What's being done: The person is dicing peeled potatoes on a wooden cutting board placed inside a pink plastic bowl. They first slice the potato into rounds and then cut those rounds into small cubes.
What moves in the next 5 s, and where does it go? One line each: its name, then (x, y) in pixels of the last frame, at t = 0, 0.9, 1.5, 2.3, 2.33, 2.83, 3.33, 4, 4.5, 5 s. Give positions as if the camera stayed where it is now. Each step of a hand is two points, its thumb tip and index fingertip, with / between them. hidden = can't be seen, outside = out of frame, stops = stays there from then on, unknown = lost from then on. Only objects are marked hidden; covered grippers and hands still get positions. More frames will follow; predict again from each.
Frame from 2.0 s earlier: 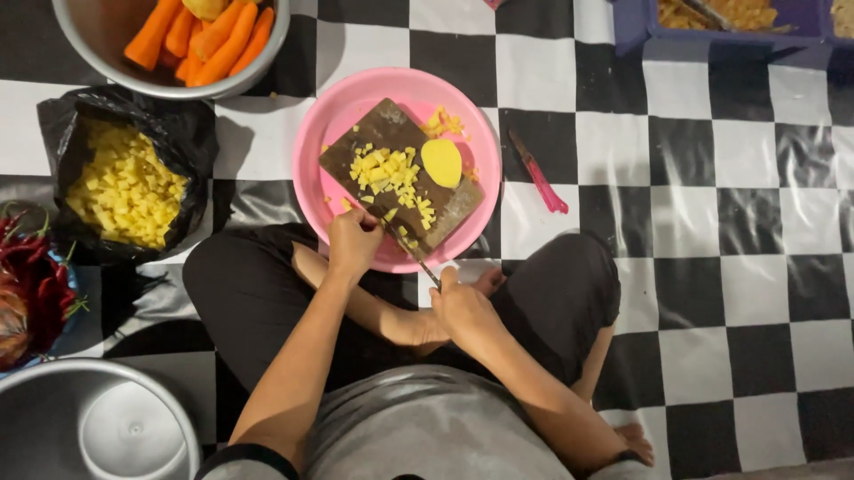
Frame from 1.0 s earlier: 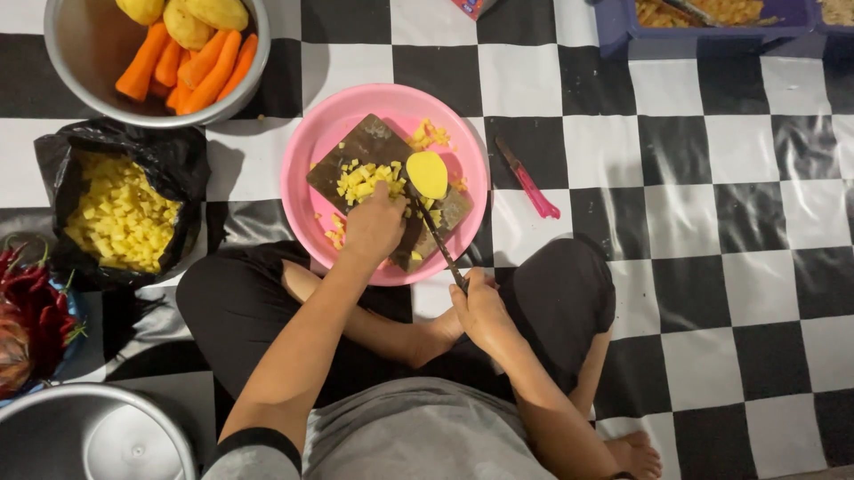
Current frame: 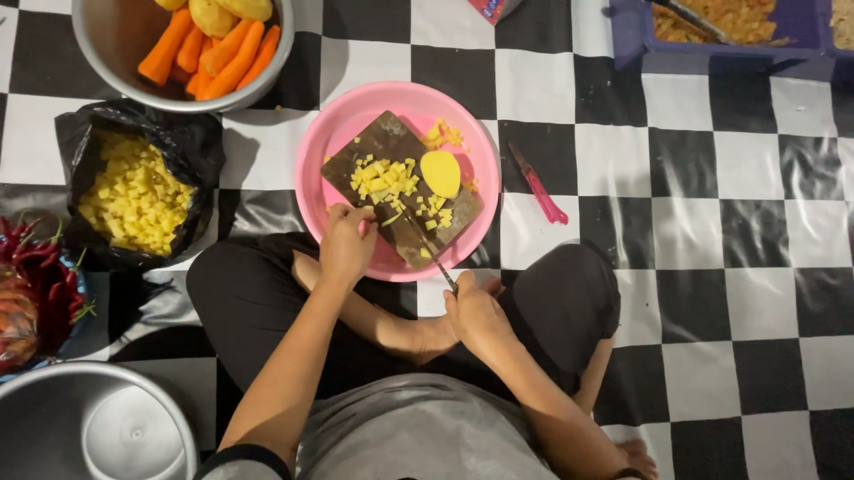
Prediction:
black-handled kitchen knife: (431, 253) (409, 253) (413, 277) (407, 226) (405, 222) (405, 200) (414, 226) (420, 239) stops
peeled potato half: (440, 173) (440, 173) (440, 173) (307, 157) (297, 165) (301, 201) (333, 204) (382, 207) stops
empty gray bowl: (93, 437) (93, 437) (93, 437) (93, 437) (93, 437) (93, 437) (93, 437) (93, 437) (88, 447) (228, 123)
left hand: (374, 229)/(372, 222) (378, 233)/(375, 229) (417, 183)/(418, 145) (315, 141)/(300, 153) (306, 148)/(292, 158) (309, 201)/(294, 183) (358, 191)/(349, 156) (328, 236)/(308, 165) (74, 401)/(85, 392) (59, 97)/(5, 122)
right hand: (446, 295)/(462, 297) (433, 295)/(448, 294) (422, 304)/(436, 301) (420, 263)/(433, 259) (421, 263)/(434, 260) (410, 243)/(422, 243) (431, 269)/(442, 269) (432, 273)/(445, 268) (441, 285)/(448, 273) (441, 285)/(449, 276)

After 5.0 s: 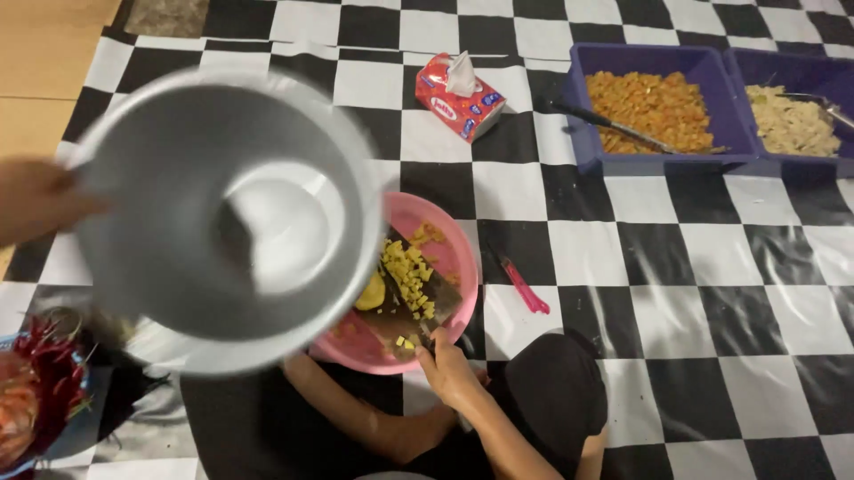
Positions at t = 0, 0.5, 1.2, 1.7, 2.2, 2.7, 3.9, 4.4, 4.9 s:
black-handled kitchen knife: (404, 311) (402, 307) (394, 306) (396, 302) (389, 291) (396, 305) (390, 306) (381, 294) (386, 307)
peeled potato half: (371, 289) (371, 289) (359, 271) (365, 271) stops
empty gray bowl: (229, 221) (366, 107) (369, 123) stops
left hand: (106, 209)/(64, 230) (331, 150)/(330, 147) (371, 302)/(357, 256) (370, 302)/(353, 258) (371, 299)/(356, 254) (371, 298)/(356, 253) (368, 297)/(353, 251) stops
right hand: (423, 352)/(431, 343) (418, 354)/(425, 338) (403, 349)/(420, 346) (403, 334)/(416, 333) (399, 328)/(411, 330) (409, 345)/(419, 349) (403, 346)/(413, 353) (391, 331)/(405, 332) (400, 348)/(410, 351)

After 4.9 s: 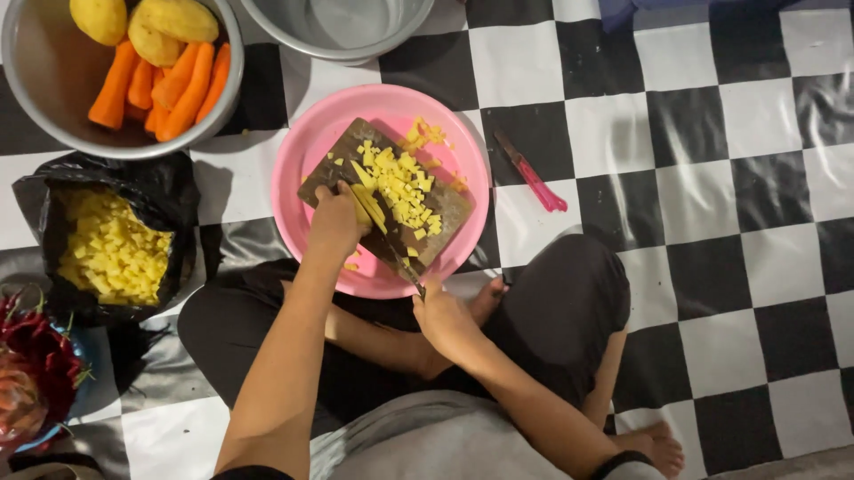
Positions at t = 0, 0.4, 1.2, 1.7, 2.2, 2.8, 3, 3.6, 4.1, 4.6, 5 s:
black-handled kitchen knife: (395, 249) (386, 247) (384, 251) (370, 242) (379, 251) (385, 257) (401, 254) (422, 235) (420, 235) (420, 244) (426, 234)
left hand: (366, 235)/(339, 186) (360, 235)/(336, 194) (359, 232)/(337, 195) (349, 232)/(332, 196) (358, 231)/(341, 202) (350, 222)/(340, 201) (352, 218)/(338, 204) (357, 177)/(345, 186) (364, 192)/(366, 196) (369, 201)/(336, 202) (387, 210)/(329, 189)
right hand: (417, 294)/(428, 294) (404, 287)/(417, 287) (403, 294)/(416, 293) (389, 275)/(402, 276) (398, 293)/(412, 288) (411, 302)/(421, 300) (419, 298)/(432, 296) (435, 285)/(444, 281) (433, 283)/(443, 280) (429, 290)/(442, 281) (438, 285)/(447, 276)

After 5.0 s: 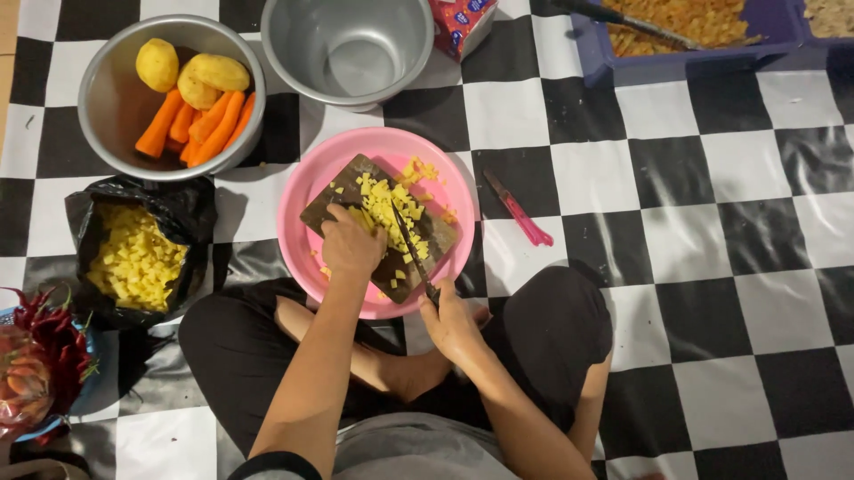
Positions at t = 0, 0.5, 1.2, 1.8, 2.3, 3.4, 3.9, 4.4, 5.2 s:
black-handled kitchen knife: (412, 251) (405, 249) (392, 243) (385, 237) (393, 239) (380, 231) (388, 239) (379, 233) (379, 239)
left hand: (380, 229)/(327, 208) (374, 233)/(339, 206) (363, 236)/(336, 207) stops
right hand: (421, 299)/(432, 293) (418, 301)/(431, 295) (410, 287)/(427, 282) (407, 271)/(424, 266) (414, 278)/(431, 276) (400, 269)/(418, 261) (414, 281)/(430, 278) (397, 264)/(414, 257) (399, 275)/(418, 266)

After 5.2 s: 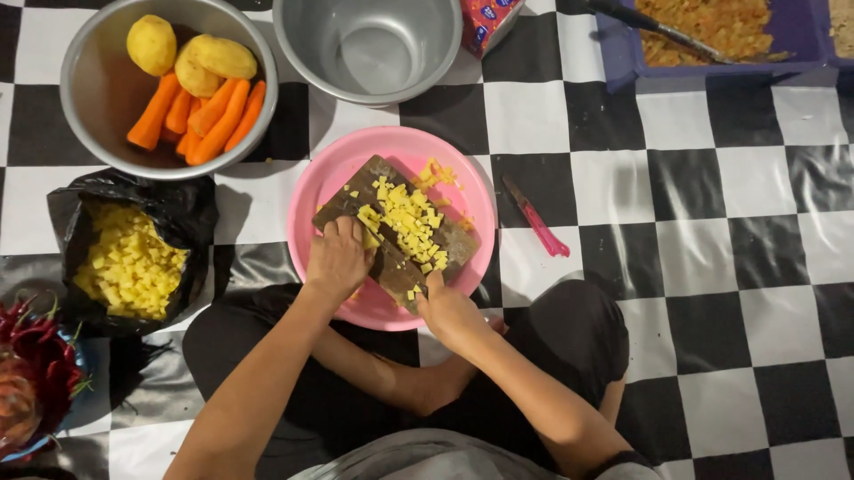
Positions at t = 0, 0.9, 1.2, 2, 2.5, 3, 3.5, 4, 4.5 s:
black-handled kitchen knife: (398, 259) (403, 266) (394, 258) (390, 262) (381, 256) (387, 268) (377, 258) (379, 265) (375, 265)
right hand: (419, 298)/(437, 288) (426, 307)/(440, 301) (417, 298)/(434, 287) (415, 302)/(430, 298) (398, 289)/(415, 281) (411, 304)/(426, 303) (397, 292)/(415, 289) (406, 308)/(421, 303) (401, 300)/(417, 291)

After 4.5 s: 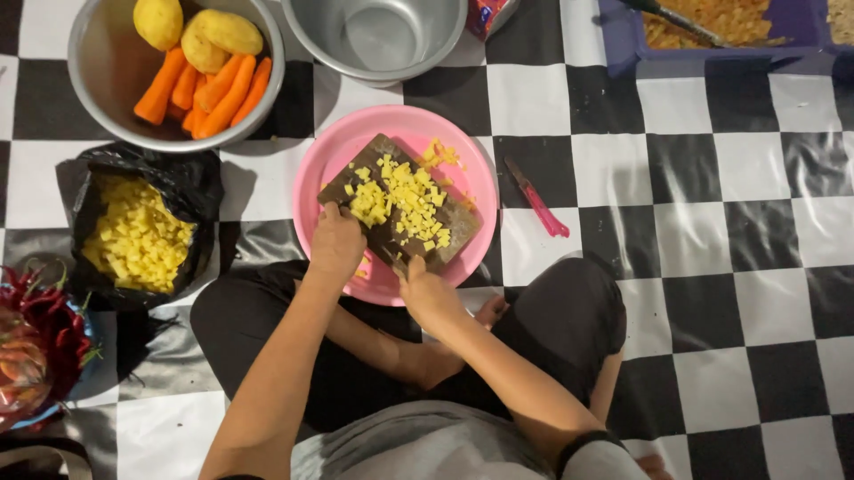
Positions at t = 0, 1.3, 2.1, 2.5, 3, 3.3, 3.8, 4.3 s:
black-handled kitchen knife: (378, 247) (399, 256) (397, 257) (381, 253) (387, 260) (375, 250) (380, 257) (383, 254)
left hand: (357, 235)/(340, 216) (363, 239)/(345, 211) (358, 237)/(346, 217) (343, 229)/(350, 232) (345, 225)/(351, 226) (343, 228)/(348, 224) (343, 229)/(346, 224) (355, 240)/(355, 234)
right hand: (403, 281)/(418, 274) (420, 296)/(436, 294) (422, 297)/(436, 293) (406, 289)/(422, 285) (413, 297)/(429, 291) (396, 283)/(412, 277) (406, 292)/(422, 285) (406, 287)/(422, 271)

